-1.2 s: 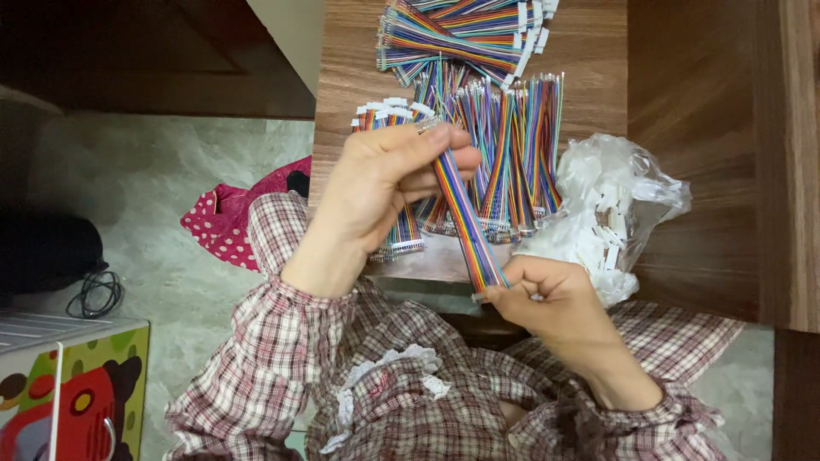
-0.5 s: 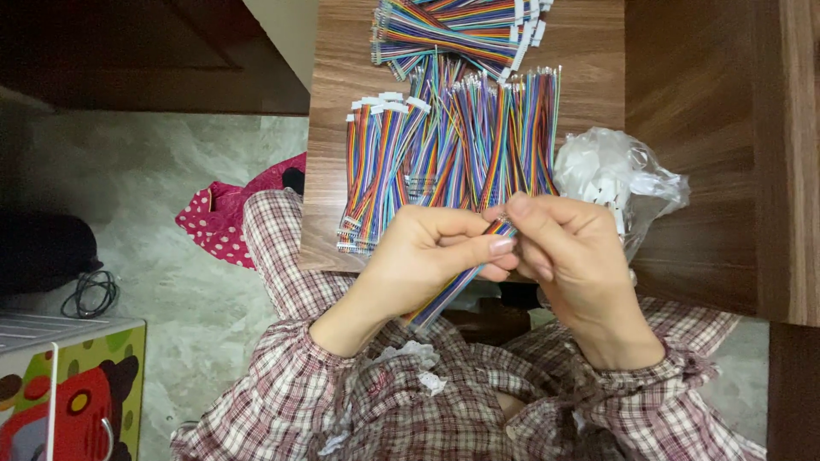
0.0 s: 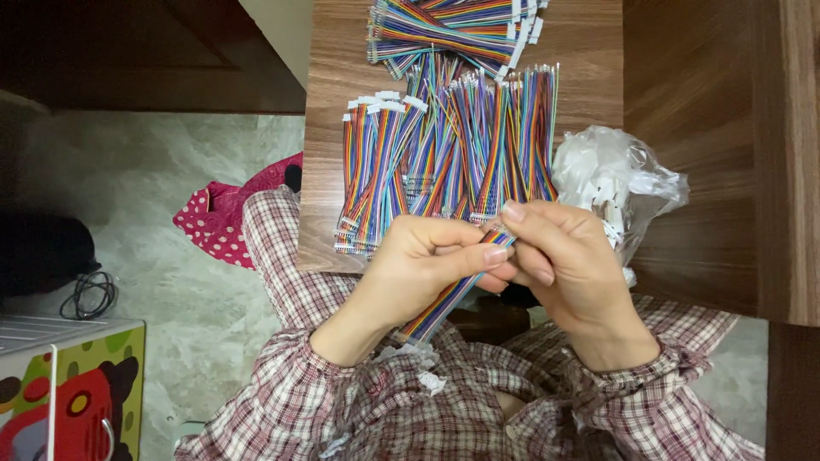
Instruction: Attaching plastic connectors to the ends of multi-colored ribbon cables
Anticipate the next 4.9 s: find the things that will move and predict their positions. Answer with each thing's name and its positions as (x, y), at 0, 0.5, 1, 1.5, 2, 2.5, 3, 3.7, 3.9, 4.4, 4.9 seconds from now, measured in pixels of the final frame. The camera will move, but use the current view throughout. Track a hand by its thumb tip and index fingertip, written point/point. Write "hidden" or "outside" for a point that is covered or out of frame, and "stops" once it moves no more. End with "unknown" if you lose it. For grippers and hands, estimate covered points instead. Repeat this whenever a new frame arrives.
rainbow ribbon cable: (455, 289) (452, 292) (455, 291) (469, 252) (467, 268) (474, 274) (411, 297) (408, 293) (408, 294) (406, 299) (407, 300)
white plastic connector: hidden hidden hidden (538, 264) (495, 235) (476, 259) (491, 276) (492, 275) (491, 275) (494, 283) (491, 282)
white plastic connector: hidden hidden hidden hidden (515, 269) (521, 283) (527, 298) (529, 298) (529, 297) (527, 304) (525, 304)
left hand: (502, 258)/(511, 261) (496, 255)/(509, 256) (494, 258)/(506, 258) (489, 246)/(500, 240) (480, 275)/(490, 275) (479, 291)/(491, 288) (469, 292)/(473, 294) (469, 292)/(470, 299) (468, 292)/(469, 299) (467, 297)/(470, 307) (466, 299)/(467, 308)
right hand: (508, 211)/(524, 250) (514, 201)/(543, 284) (516, 215)/(551, 288) (525, 212)/(499, 213) (497, 248)/(483, 213) (492, 264)/(472, 259) (501, 276)/(481, 263) (502, 276)/(483, 261) (501, 276)/(483, 263) stops

